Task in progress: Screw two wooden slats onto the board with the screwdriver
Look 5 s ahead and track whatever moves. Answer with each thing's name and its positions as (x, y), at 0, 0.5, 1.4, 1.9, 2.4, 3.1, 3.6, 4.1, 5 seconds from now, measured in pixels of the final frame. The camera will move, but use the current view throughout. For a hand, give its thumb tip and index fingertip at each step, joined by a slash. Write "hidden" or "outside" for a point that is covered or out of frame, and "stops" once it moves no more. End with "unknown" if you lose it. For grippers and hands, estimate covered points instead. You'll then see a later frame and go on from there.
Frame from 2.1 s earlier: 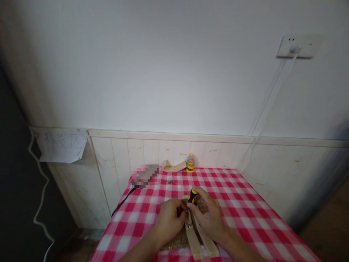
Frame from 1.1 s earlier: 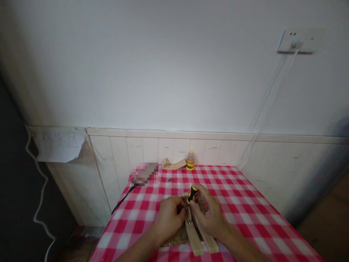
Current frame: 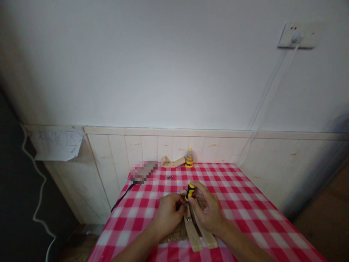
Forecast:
yellow and black screwdriver: (190, 192) (189, 191) (192, 199) (191, 202) (195, 200) (193, 198) stops
brown board with two wooden slats: (188, 224) (187, 224) (187, 223) (188, 224) (187, 215) stops
left hand: (181, 206)/(185, 208) (182, 206)/(185, 208) (181, 203)/(185, 205) (182, 222)/(187, 214) (185, 229)/(196, 211) (186, 201)/(186, 207) unknown
right hand: (192, 197)/(191, 182) (190, 196)/(189, 182) (194, 204)/(193, 187) (194, 207)/(191, 192) (192, 203)/(193, 190) (193, 202)/(193, 188) (192, 199)/(192, 185) (192, 200)/(193, 186) (189, 200)/(190, 186)

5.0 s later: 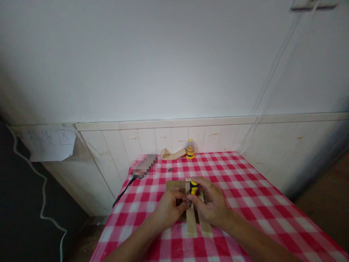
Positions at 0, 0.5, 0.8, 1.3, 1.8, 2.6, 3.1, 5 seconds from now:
yellow and black screwdriver: (193, 190) (191, 191) (192, 189) (192, 188) (192, 188) (196, 177) (191, 179) (196, 183)
left hand: (188, 203)/(190, 207) (189, 202)/(191, 208) (189, 202)/(190, 207) (188, 202)/(191, 206) (187, 202)/(190, 208) (182, 195)/(188, 191) (184, 193)/(190, 197) unknown
right hand: (191, 192)/(191, 178) (194, 194)/(190, 179) (193, 193)/(190, 179) (194, 193)/(192, 177) (193, 191)/(191, 178) (195, 181)/(197, 167) (193, 183)/(191, 169) (196, 189)/(198, 172)

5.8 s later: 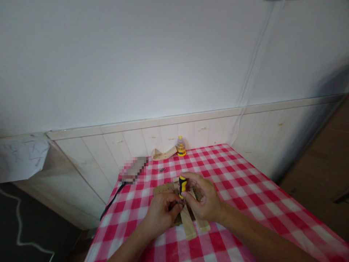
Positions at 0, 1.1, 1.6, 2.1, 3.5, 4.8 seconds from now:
yellow and black screwdriver: (183, 186) (184, 176) (181, 178) stops
left hand: (181, 204)/(185, 210) (176, 195)/(183, 192) stops
right hand: (186, 192)/(181, 175) (183, 180)/(184, 165) (185, 181)/(181, 167) (182, 180)/(182, 166) (181, 179)/(180, 166) (182, 179)/(179, 168)

